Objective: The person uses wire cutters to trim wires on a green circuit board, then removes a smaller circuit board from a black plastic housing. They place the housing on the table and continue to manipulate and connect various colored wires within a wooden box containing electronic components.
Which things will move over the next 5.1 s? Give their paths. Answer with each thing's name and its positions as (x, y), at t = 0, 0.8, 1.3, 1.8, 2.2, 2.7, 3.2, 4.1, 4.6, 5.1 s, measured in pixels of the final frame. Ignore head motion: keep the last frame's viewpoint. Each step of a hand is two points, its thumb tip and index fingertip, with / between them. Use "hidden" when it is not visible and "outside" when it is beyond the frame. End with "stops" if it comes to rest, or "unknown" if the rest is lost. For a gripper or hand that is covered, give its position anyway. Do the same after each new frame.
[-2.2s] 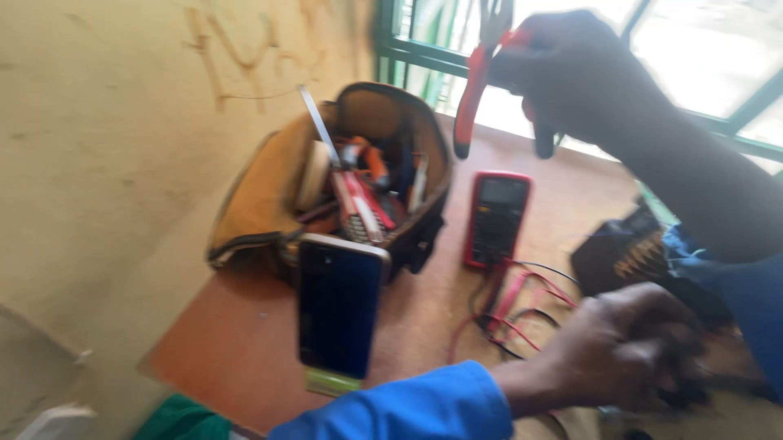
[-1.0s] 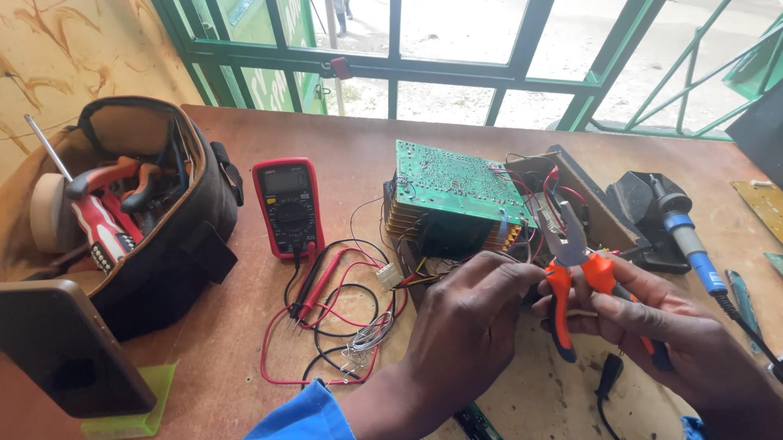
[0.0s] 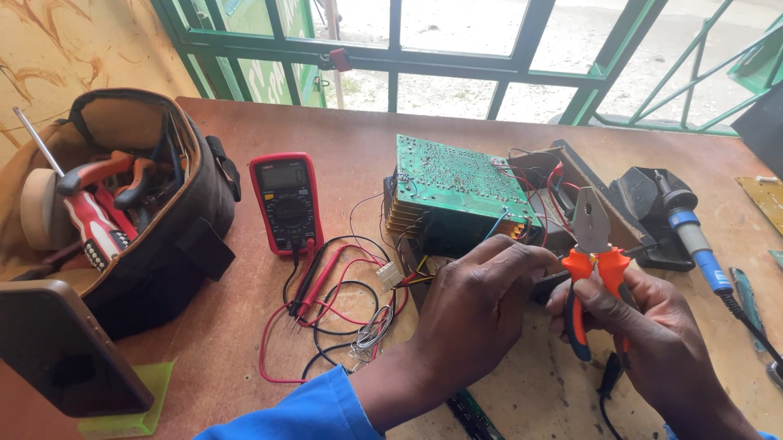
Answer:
orange-handled pliers: (596, 266) (590, 271) (578, 285) (574, 281) (585, 286) (621, 339) hidden hidden (602, 365) (624, 352)
left hand: (526, 269)/(554, 266) (535, 256)/(548, 256) (529, 262)/(545, 259) (528, 262)/(538, 259) (536, 277)/(546, 279) (562, 326)/(567, 320) (559, 338)/(584, 338) (566, 360)/(606, 337) (559, 352)/(627, 314) (520, 310)/(520, 331)
right hand: (582, 282)/(556, 304) (581, 299)/(561, 314) (563, 314)/(538, 295) (557, 306)/(543, 300) (582, 307)/(580, 232) (588, 365)/(586, 367) (601, 344)/(663, 375) (607, 347)/(653, 378) (626, 359)/(670, 380) (631, 302)/(624, 324)

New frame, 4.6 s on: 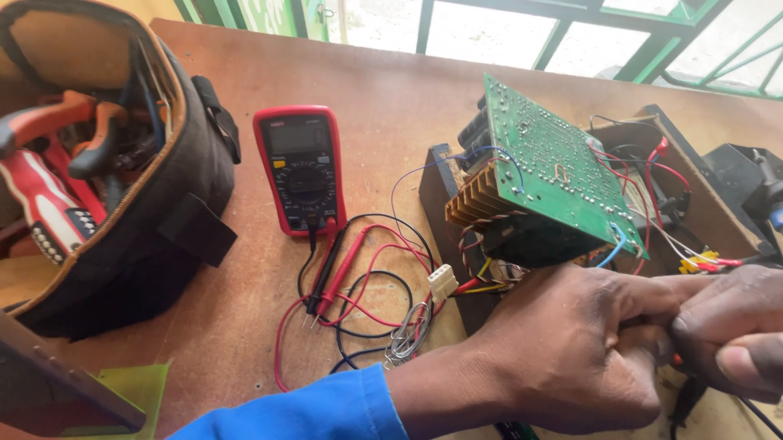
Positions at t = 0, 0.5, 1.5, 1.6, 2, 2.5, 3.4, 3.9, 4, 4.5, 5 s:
orange-handled pliers: (677, 359) (696, 343) (736, 308) (736, 296) (718, 277) (578, 342) (520, 339) (549, 328) (554, 336) (568, 339) (568, 339)
large green circuit board: (555, 165) (555, 165) (555, 165) (555, 165) (555, 165) (555, 165) (555, 165) (555, 165) (555, 165) (555, 165) (573, 133)
blue wire: hidden (619, 282) (624, 274) (620, 276) (616, 256) (612, 252) (603, 245) stops
left hand: (645, 349)/(731, 307) (593, 293)/(590, 317) (643, 297)/(624, 319) (648, 294)/(629, 321) (650, 296)/(639, 303) (640, 302)/(636, 300) (556, 278)/(544, 262) (464, 198)/(440, 180) (426, 173)/(410, 155) (439, 139)/(440, 127) (483, 137)/(487, 113)
right hand: (728, 362)/(756, 381) (708, 286)/(690, 308) (706, 256)/(660, 251) (679, 275)/(650, 272) (683, 248)/(676, 262) (586, 361)/(603, 362) (534, 369)/(534, 352) (535, 346)/(557, 327) (545, 347)/(567, 329) (698, 223)/(690, 235) (630, 177)/(616, 169)

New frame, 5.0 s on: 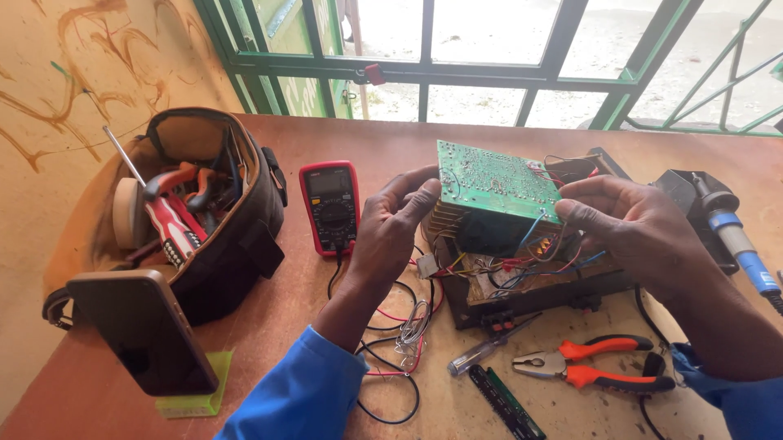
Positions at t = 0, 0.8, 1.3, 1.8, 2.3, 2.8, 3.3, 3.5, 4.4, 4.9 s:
large green circuit board: (498, 181) (493, 164) (463, 187) (481, 192) (497, 187) (550, 147) (542, 147) (543, 148) (503, 179) (488, 201)
thin blue and brown wire pair: (392, 206) (392, 206) (379, 200) (366, 195) (354, 190) (425, 203) (429, 193) (395, 186) (366, 196) (382, 219)
left hand: (437, 188)/(445, 171) (448, 239)/(430, 194) (424, 239)/(406, 206) (395, 245)/(397, 203) (374, 201)/(354, 174) (398, 215)/(378, 198) (413, 193)/(415, 199) (376, 180)/(373, 182) (338, 179)/(341, 182) (363, 209)/(369, 183)
right hand: (558, 210)/(555, 205) (579, 190)/(590, 156) (566, 217)/(581, 177) (565, 216)/(579, 179) (596, 189)/(624, 169) (647, 162)/(665, 151) (645, 158)/(684, 154) (648, 158)/(683, 155) (605, 174)/(645, 168) (580, 191)/(606, 174)

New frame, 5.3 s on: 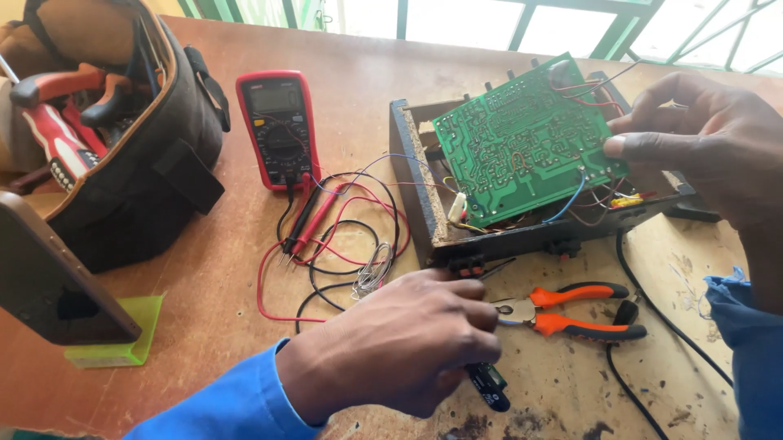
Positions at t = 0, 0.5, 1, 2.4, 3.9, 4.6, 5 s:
large green circuit board: (529, 141) (546, 144) stops
small circuit board with black faceplate: (486, 380) (519, 390) (536, 280) (537, 286) (560, 332) stops
left hand: (457, 370)/(461, 367) (473, 365)/(505, 376) (511, 276)/(522, 283) (520, 311)/(470, 256) (556, 376)/(481, 337) (559, 377)/(481, 342) (561, 382)/(479, 347)
right hand: (609, 145)/(634, 131) (670, 94)/(697, 102) (574, 331)/(519, 253) (589, 309)/(504, 273) (629, 324)/(546, 305) (622, 321)/(539, 311) (615, 322)/(517, 329)

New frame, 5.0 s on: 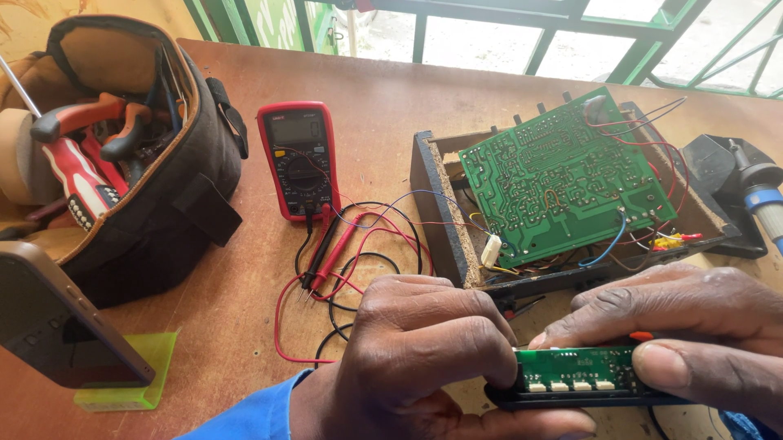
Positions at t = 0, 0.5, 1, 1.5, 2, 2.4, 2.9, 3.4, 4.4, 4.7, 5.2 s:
small circuit board with black faceplate: (577, 374) (578, 378) (577, 380) (577, 382) (575, 384) (566, 362) (559, 342) (570, 316) (390, 251) (365, 240) (360, 281)
left hand: (585, 428)/(498, 386) (582, 428)/(504, 391) (581, 432)/(503, 393) (577, 435)/(500, 393) (576, 433)/(498, 391) (569, 413)/(488, 375) (560, 386)/(500, 346) (518, 315)/(492, 337) (388, 206)/(410, 201) (367, 202)/(384, 199) (368, 223)/(361, 233)
right hand: (639, 365)/(533, 361) (640, 368)/(533, 363) (640, 372)/(527, 366) (639, 371)/(532, 361) (638, 363)/(541, 348) (630, 355)/(537, 341) (624, 341)/(545, 321) (610, 347)/(582, 306) (509, 369)/(480, 328) (509, 367)/(483, 335) (556, 309)/(533, 270)

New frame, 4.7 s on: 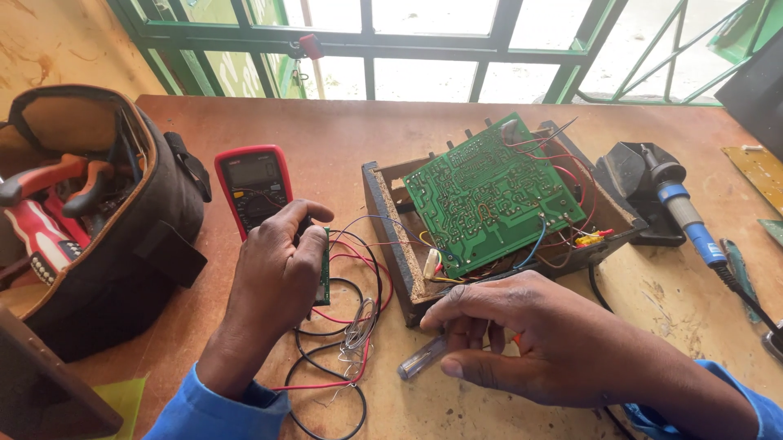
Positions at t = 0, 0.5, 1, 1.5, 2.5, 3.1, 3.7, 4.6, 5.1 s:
large green circuit board: (493, 196) (493, 196) (493, 196) (493, 196) (493, 196) (484, 188) (439, 72) (444, 86) (427, 120)
small circuit board with black faceplate: (319, 266) (322, 306) hidden hidden hidden hidden hidden hidden hidden
blue wire: hidden hidden hidden hidden hidden hidden (479, 256) (459, 247) (460, 257)
left hand: (316, 231)/(334, 227) (324, 251)/(321, 261) (360, 289)/(339, 283) (325, 308)/(346, 284) (363, 247)/(364, 222) (475, 268)/(437, 122) (456, 171)/(388, 1) (475, 171)/(405, 37) (400, 209)/(412, 26)
right hand: (442, 364)/(423, 340) (486, 309)/(466, 277) (497, 281)/(482, 252) (535, 220)/(521, 207) (550, 223)/(558, 201) (546, 201)/(537, 188) (567, 166)/(569, 185) (475, 211)/(475, 235) (469, 224)/(508, 212)

